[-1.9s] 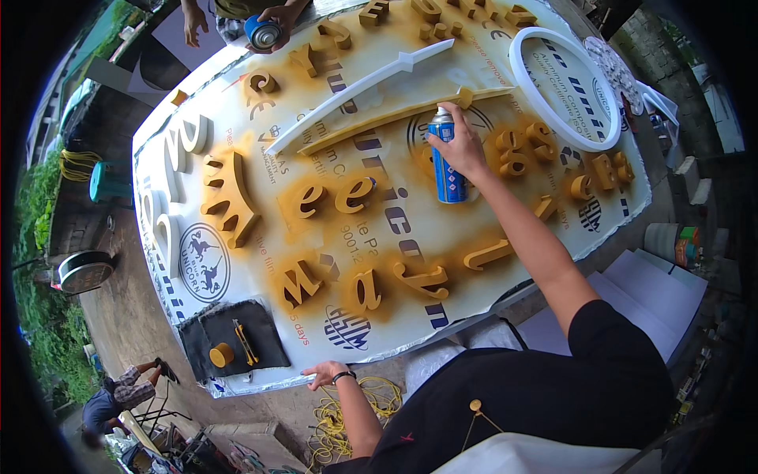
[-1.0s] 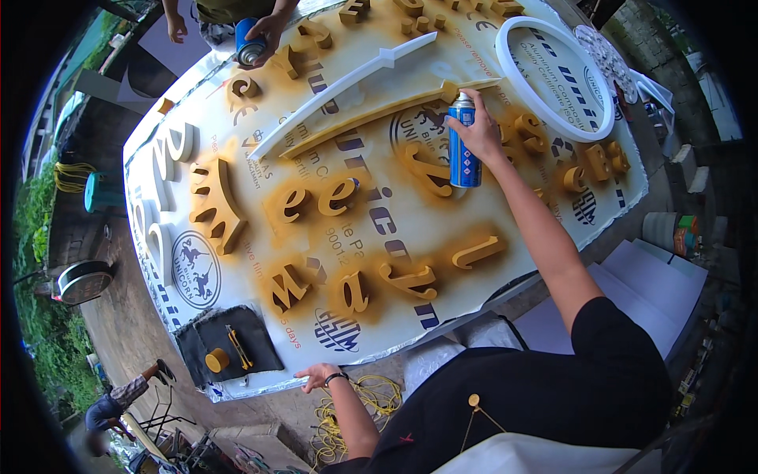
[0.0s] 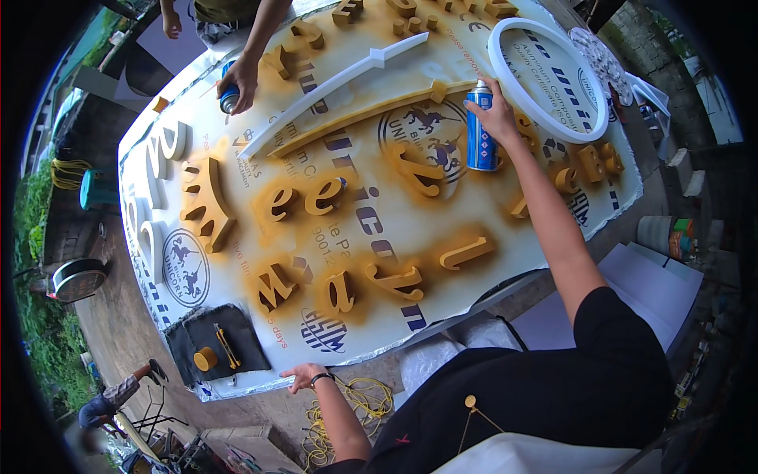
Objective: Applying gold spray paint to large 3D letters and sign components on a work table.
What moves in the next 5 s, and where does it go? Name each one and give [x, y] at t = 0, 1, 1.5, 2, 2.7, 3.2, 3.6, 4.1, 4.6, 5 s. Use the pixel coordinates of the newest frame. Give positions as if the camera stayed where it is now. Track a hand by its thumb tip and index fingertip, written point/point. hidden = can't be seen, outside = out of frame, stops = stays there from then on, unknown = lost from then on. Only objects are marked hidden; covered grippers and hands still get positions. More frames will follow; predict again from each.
blue spray paint can: [481, 128] [504, 122] [512, 118] [510, 115] [459, 137] [432, 143] [397, 157] [339, 181] [534, 314] [624, 260]
left hand: [281, 374]/[291, 385] [278, 374]/[290, 386] [278, 374]/[289, 386] [279, 374]/[289, 385] [282, 371]/[292, 385] [284, 370]/[292, 384] [286, 369]/[293, 383] [286, 366]/[292, 383] [285, 365]/[290, 377] [295, 355]/[280, 381]
right hand: [467, 102]/[483, 80] [496, 97]/[510, 81] [504, 92]/[519, 78] [501, 88]/[517, 75] [441, 116]/[452, 89] [413, 118]/[422, 89] [377, 136]/[386, 106] [313, 165]/[323, 130] [569, 269]/[538, 235] [649, 244]/[628, 233]

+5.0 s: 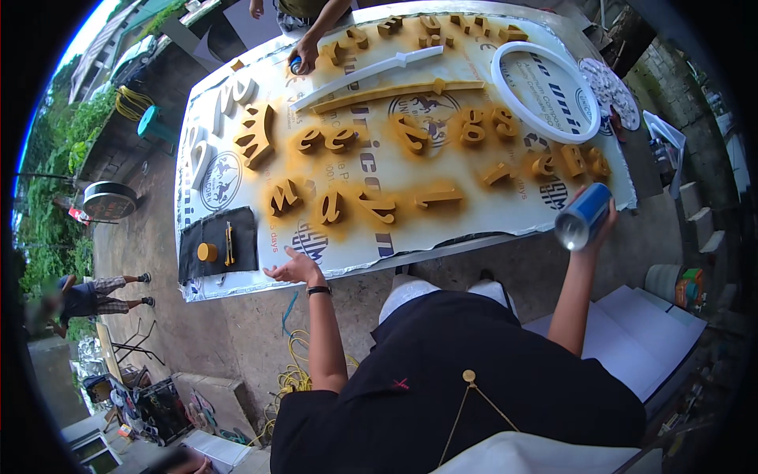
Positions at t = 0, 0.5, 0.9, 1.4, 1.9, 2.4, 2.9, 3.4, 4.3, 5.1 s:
blue spray paint can: [584, 214] [611, 212] [587, 143] [428, 106] [418, 109] [444, 118] [429, 118] [474, 115] [492, 111] [498, 109]
left hand: [283, 247]/[263, 268] [518, 216]/[482, 198] [395, 257]/[371, 268] [338, 271]/[330, 294] [341, 274]/[331, 294] [338, 276]/[327, 291] stops
right hand: [609, 200]/[585, 188] [633, 183]/[615, 175] [609, 127]/[607, 124] [423, 116]/[403, 99] [414, 119]/[397, 98] [429, 118]/[424, 94] [417, 112]/[420, 87] [466, 96]/[480, 83] [492, 89]/[507, 83] [496, 87]/[511, 81]

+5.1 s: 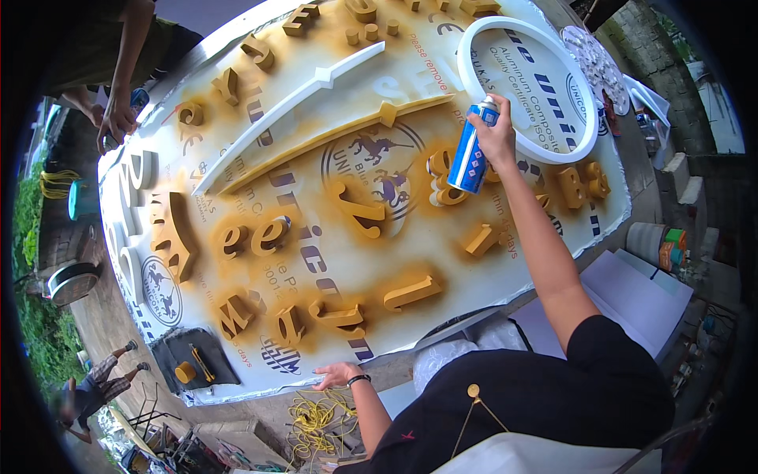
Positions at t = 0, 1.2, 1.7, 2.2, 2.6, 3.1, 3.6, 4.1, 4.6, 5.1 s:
blue spray paint can: [474, 147] [458, 158] [424, 162] [473, 287] [572, 281] [571, 303] [546, 234] [447, 264] [316, 249] [294, 236]
left hand: [314, 371]/[310, 385] [313, 371]/[311, 383] [311, 373]/[310, 383] [477, 299]/[431, 294] [569, 271]/[551, 257] [569, 277]/[552, 268] [430, 347]/[386, 315] [275, 382]/[259, 388] [266, 380]/[247, 389] [264, 373]/[245, 378]
right hand: [470, 114]/[491, 97] [449, 127]/[468, 104] [411, 136]/[427, 110] [471, 273]/[469, 226] [571, 281]/[571, 236] [576, 303]/[562, 262] [562, 210]/[523, 200] [455, 232]/[458, 201] [288, 227]/[295, 200] [272, 211]/[278, 186]

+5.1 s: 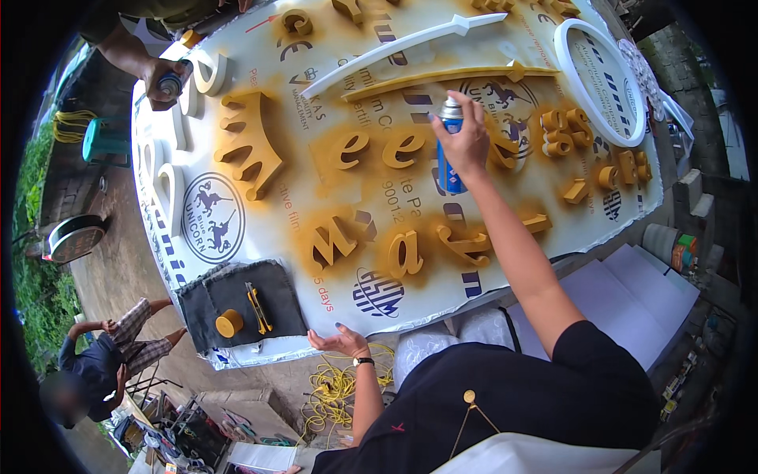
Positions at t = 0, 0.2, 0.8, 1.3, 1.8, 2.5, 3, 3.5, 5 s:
blue spray paint can: [451, 147] [448, 143] [430, 150] [415, 144] [561, 189] [620, 314] [637, 334] [670, 303] [596, 92]
right hand: [429, 118]/[446, 94] [429, 112]/[447, 89] [405, 121]/[422, 92] [385, 116]/[400, 88] [578, 159]/[538, 146] [647, 299]/[635, 289] [660, 335]/[661, 318] [684, 301]/[683, 283] [579, 86]/[575, 65]

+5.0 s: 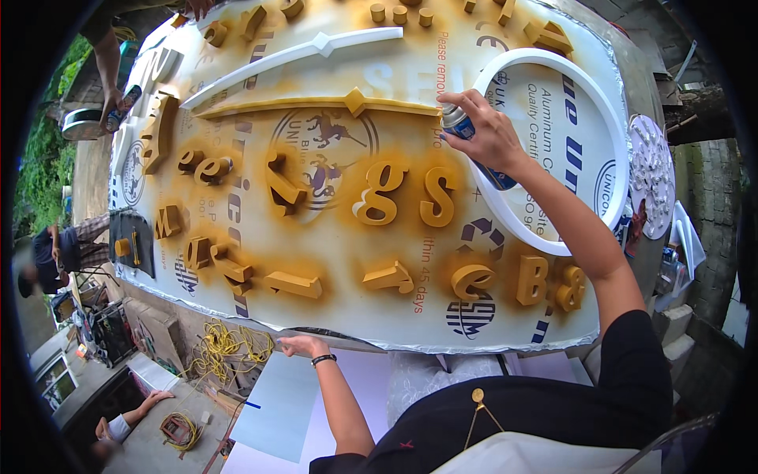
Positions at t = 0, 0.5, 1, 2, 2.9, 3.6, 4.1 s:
blue spray paint can: [478, 148] [470, 145] [447, 140] [412, 134] [382, 126] [358, 125] [329, 124]
right hand: [447, 133]/[442, 99] [437, 131]/[433, 96] [414, 127]/[407, 90] [381, 124]/[372, 87] [347, 116]/[339, 83] [324, 115]/[317, 82] [297, 118]/[289, 86]

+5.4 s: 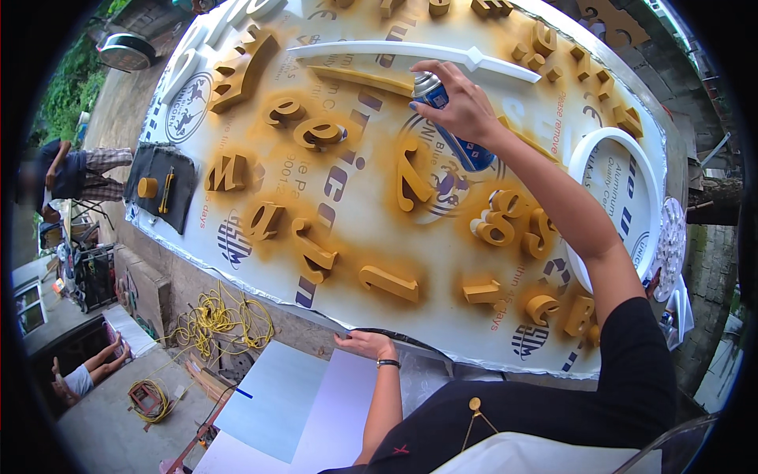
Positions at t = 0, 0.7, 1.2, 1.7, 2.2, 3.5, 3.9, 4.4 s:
blue spray paint can: [452, 122] [415, 103] [396, 98] [374, 91] [359, 89] [584, 458] [544, 392] [492, 194]
left hand: [347, 333]/[334, 335] [352, 332]/[336, 334] [354, 331]/[337, 335] [354, 330]/[338, 334] [356, 330]/[339, 332] [320, 349]/[319, 352] [284, 322]/[291, 319] [275, 294]/[270, 300]
right hand: [416, 104]/[418, 69] [382, 89]/[380, 58] [359, 85]/[357, 52] [336, 79]/[333, 47] [319, 79]/[316, 48] [600, 465]/[618, 444] [534, 371]/[568, 364] [463, 178]/[467, 145]

